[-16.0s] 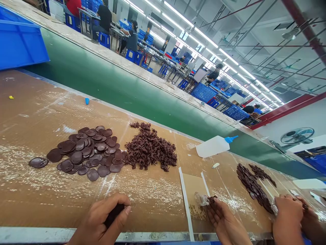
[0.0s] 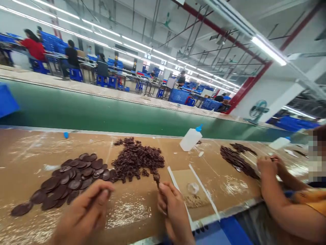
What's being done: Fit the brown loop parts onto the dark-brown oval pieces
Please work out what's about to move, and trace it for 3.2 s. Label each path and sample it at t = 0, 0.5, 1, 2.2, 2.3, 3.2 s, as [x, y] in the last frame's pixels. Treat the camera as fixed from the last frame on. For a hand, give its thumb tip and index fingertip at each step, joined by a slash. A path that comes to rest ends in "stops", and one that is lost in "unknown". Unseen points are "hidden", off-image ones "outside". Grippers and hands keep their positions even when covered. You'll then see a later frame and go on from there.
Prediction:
dark-brown oval piece: hidden hidden [141, 230] [115, 212] stops
brown loop part: [157, 179] [162, 214] [197, 213] [200, 184] stops
left hand: [114, 192]/[116, 197] [160, 209]/[157, 217] [155, 216]/[149, 228] [130, 200]/[128, 212] stops

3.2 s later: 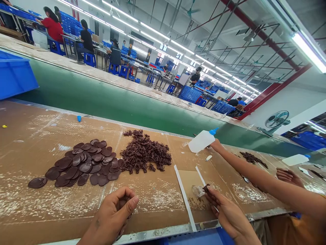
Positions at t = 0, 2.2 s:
dark-brown oval piece: [124, 201] [147, 211]
brown loop part: [206, 189] [203, 218]
left hand: [140, 194]/[134, 205] [153, 213]/[146, 213]
right hand: [208, 186]/[206, 186] [203, 215]/[208, 232]

